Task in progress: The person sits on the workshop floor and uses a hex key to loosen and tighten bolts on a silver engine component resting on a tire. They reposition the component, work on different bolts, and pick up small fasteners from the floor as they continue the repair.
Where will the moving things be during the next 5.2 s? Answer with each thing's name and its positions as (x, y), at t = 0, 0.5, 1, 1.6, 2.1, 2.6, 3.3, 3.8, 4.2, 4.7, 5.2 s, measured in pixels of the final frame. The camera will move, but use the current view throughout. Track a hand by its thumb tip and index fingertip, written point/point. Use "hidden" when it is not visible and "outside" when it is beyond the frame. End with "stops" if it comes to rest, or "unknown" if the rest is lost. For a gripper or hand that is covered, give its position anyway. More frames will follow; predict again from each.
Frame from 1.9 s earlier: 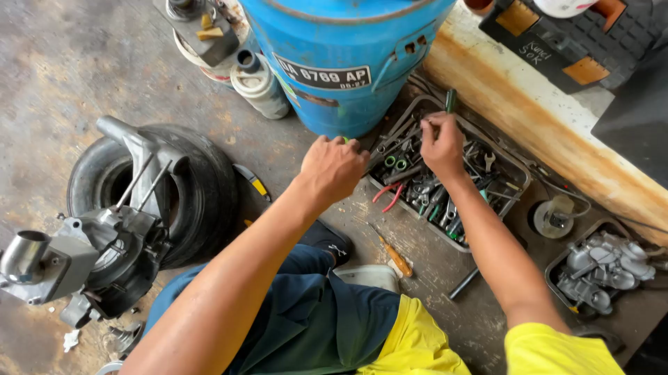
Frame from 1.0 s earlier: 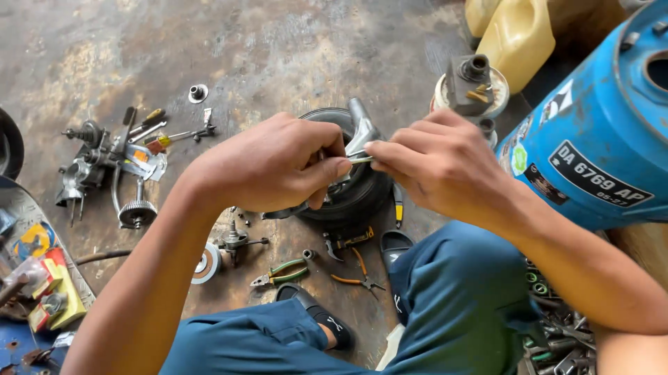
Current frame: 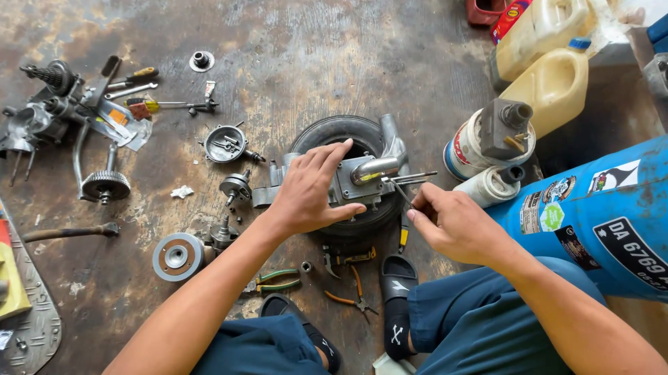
silver L-shaped hex key: (405, 196) (398, 200) (389, 205) (390, 205) (404, 198) (410, 184) (395, 230) (381, 228) (386, 206) (415, 172) (413, 150)
left hand: (360, 209)/(352, 138) (362, 205)/(356, 131) (371, 202)/(388, 162) (369, 200)/(362, 138) (367, 203)/(362, 143) (367, 207)/(362, 146) (377, 208)/(389, 179) (379, 201)/(388, 178) (375, 206)/(387, 180) (380, 202)/(382, 156) (386, 170)/(397, 155)
right hand: (415, 216)/(417, 215) (408, 214)/(407, 216) (395, 222)/(394, 223) (394, 217)/(379, 212) (413, 210)/(398, 194) (417, 186)/(416, 185) (388, 220)/(388, 229) (376, 217)/(369, 211) (386, 219)/(383, 195) (419, 176)/(411, 169) (404, 164)/(401, 156)

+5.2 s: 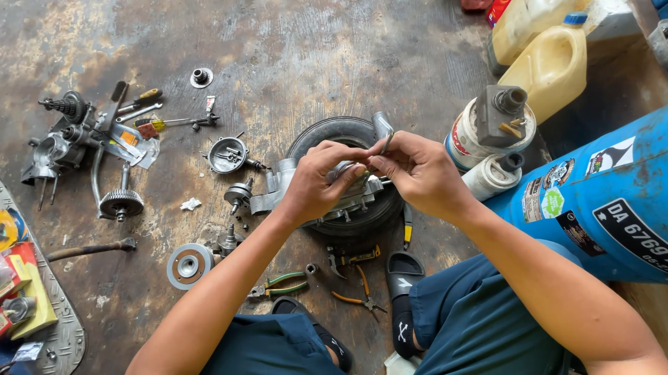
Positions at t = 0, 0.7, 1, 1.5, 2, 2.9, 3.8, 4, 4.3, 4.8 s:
silver L-shaped hex key: (386, 144) (383, 148) (382, 150) (386, 158) (375, 155) (384, 164) (393, 143) (371, 144) (377, 145) (360, 140)
left hand: (363, 166)/(372, 150) (366, 171)/(370, 158) (369, 176)/(374, 169) (372, 176)/(376, 170) (367, 176)/(372, 172) (370, 176)/(366, 177) (360, 163)/(368, 159) (349, 168)/(357, 164) (313, 156)/(323, 148) (322, 167)/(327, 162)
right hand: (378, 158)/(374, 151) (377, 162)/(372, 159) (371, 165)/(369, 153) (371, 172)/(377, 153) (371, 167)/(373, 166) (370, 174)/(371, 161) (377, 155)/(372, 146) (363, 149)/(359, 142) (351, 152)/(350, 155) (341, 158)/(352, 164)

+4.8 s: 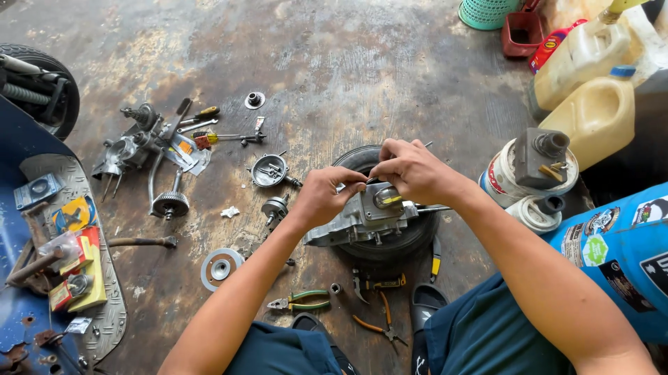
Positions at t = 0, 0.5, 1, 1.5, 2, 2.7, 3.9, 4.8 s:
silver L-shaped hex key: (400, 161) (396, 163) (387, 174) (381, 165) (372, 152) (320, 163) (376, 237) (382, 152)
left hand: (362, 184)/(367, 179) (363, 186)/(367, 183) (364, 188)/(366, 183) (368, 196)/(369, 190) (364, 189)/(366, 183) (355, 196)/(359, 198) (364, 188)/(364, 181) (360, 186)/(368, 182)
right hand: (380, 177)/(390, 184) (380, 177)/(382, 185) (389, 174)/(390, 177) (394, 144)/(390, 146) (375, 158)/(371, 157) (339, 182)/(318, 163) (360, 213)/(369, 210) (377, 148)/(377, 146)

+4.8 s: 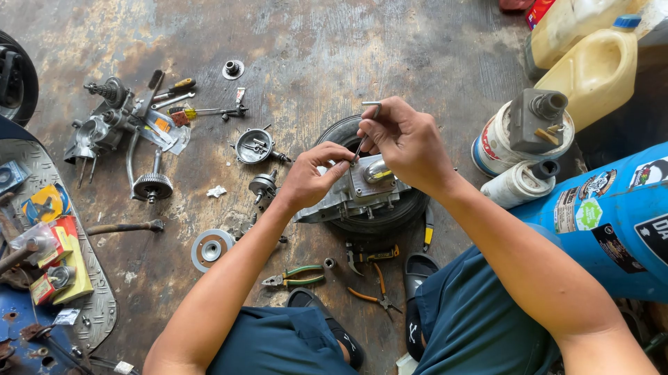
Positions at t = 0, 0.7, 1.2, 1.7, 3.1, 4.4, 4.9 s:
silver L-shaped hex key: (368, 125) (356, 129) (355, 134) (358, 133) (356, 131) (355, 131) (355, 125)
left hand: (348, 162)/(355, 158) (351, 155)/(356, 152) (353, 154)/(352, 152) (354, 152)/(352, 150) (361, 152)/(349, 151) (353, 151)/(350, 154) (359, 151)/(344, 152)
right hand: (363, 121)/(363, 119) (350, 137)/(357, 137) (350, 137)/(352, 140) (350, 142)/(364, 120) (348, 141)/(351, 144) (346, 142)/(358, 135) (347, 137)/(349, 142)

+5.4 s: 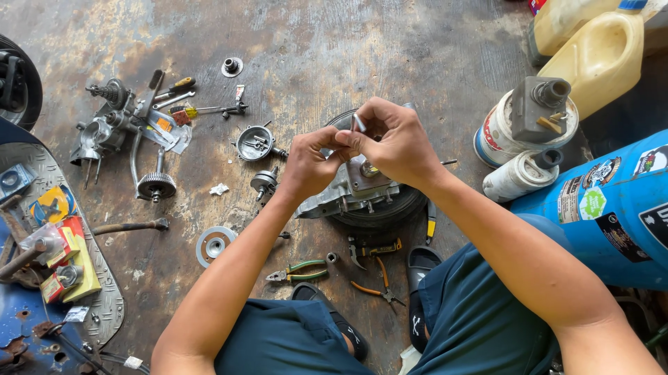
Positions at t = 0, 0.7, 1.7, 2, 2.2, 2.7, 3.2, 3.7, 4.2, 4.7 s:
silver L-shaped hex key: (354, 125) (354, 126) (356, 142) (356, 152) (359, 166) (358, 156) (362, 153) (355, 154) (362, 149) (361, 152)
left hand: (356, 147)/(351, 151) (349, 154)/(356, 146) (355, 175)/(359, 172) (354, 178)/(357, 176) (354, 177)/(356, 175) (357, 179)/(354, 178) (358, 174)/(359, 175) (363, 179)/(356, 175) (356, 175)/(359, 174) (357, 179)/(357, 176)
right hand: (344, 135)/(356, 134) (349, 137)/(352, 141) (352, 157)/(352, 148) (351, 154)/(340, 137) (356, 157)/(339, 167) (360, 170)/(362, 110) (352, 169)/(354, 160) (352, 171)/(357, 172) (354, 169)/(359, 163) (355, 170)/(359, 167)

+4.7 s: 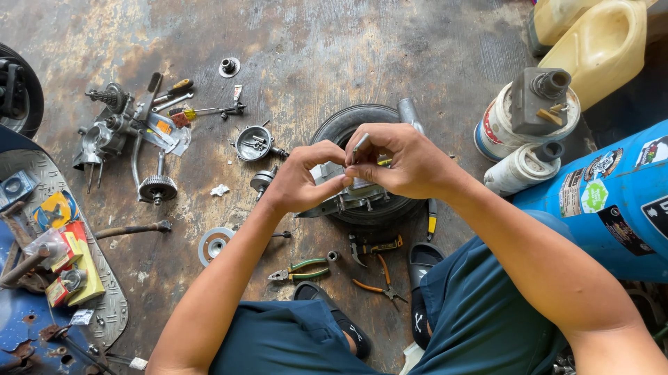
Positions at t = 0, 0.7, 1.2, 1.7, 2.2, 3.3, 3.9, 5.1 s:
silver L-shaped hex key: (355, 150) (390, 97) (380, 101) (381, 99) (372, 125) (394, 109) (409, 130) (396, 119)
left hand: (352, 178)/(353, 175) (347, 144)/(363, 132) (348, 147)/(364, 126) (350, 151)/(367, 134) (359, 146)/(372, 135) (386, 141)/(384, 139) (386, 140)/(392, 138) (382, 138)/(391, 132)
right hand: (349, 168)/(354, 165) (383, 104)/(384, 93) (374, 111)/(372, 102) (372, 106)/(363, 78) (385, 108)/(354, 120) (383, 115)/(403, 88) (389, 130)/(397, 133) (386, 111)/(377, 114)

